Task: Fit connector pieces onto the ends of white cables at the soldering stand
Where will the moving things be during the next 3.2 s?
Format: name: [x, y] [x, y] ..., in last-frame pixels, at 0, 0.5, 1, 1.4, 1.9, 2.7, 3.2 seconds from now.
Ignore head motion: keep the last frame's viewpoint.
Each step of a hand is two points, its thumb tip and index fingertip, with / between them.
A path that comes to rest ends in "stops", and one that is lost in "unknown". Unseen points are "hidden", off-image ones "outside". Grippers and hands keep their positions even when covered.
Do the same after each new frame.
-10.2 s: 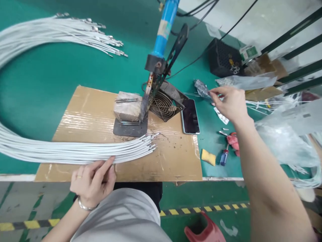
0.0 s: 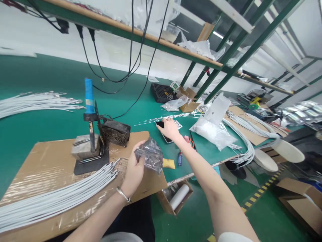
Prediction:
silvery plastic bag of connectors: [150, 155] [148, 139] [145, 134] stops
left hand: [145, 156]/[146, 143] [146, 143]/[142, 130] [144, 148]/[145, 149] [145, 150]/[146, 143] [145, 151]/[145, 145] [144, 154]/[146, 150] [145, 155]/[147, 151]
right hand: [156, 128]/[160, 125] [150, 123]/[150, 131] [149, 122]/[151, 127] [152, 120]/[156, 126] [152, 120]/[151, 124] [151, 114]/[153, 122] [151, 117]/[150, 118]

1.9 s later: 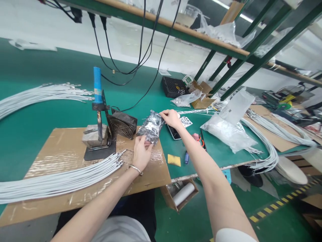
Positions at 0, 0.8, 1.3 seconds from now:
right hand: [160, 114]/[159, 119] [160, 108]/[161, 116] [159, 111]/[158, 112]

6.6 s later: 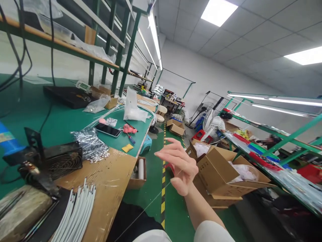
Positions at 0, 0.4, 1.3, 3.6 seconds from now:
thin solder wire: [148, 207] [127, 233] [133, 166] [131, 162]
right hand: [169, 183]/[157, 157] [142, 221]/[128, 233] [123, 166]/[117, 187] [120, 157]/[111, 158]

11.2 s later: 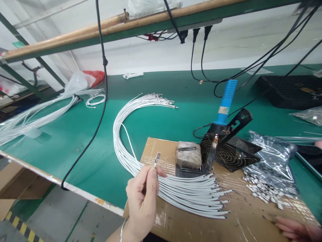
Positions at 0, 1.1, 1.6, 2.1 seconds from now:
left hand: [153, 170]/[162, 184] [155, 171]/[164, 181] [156, 169]/[165, 179] [152, 89]/[146, 84]

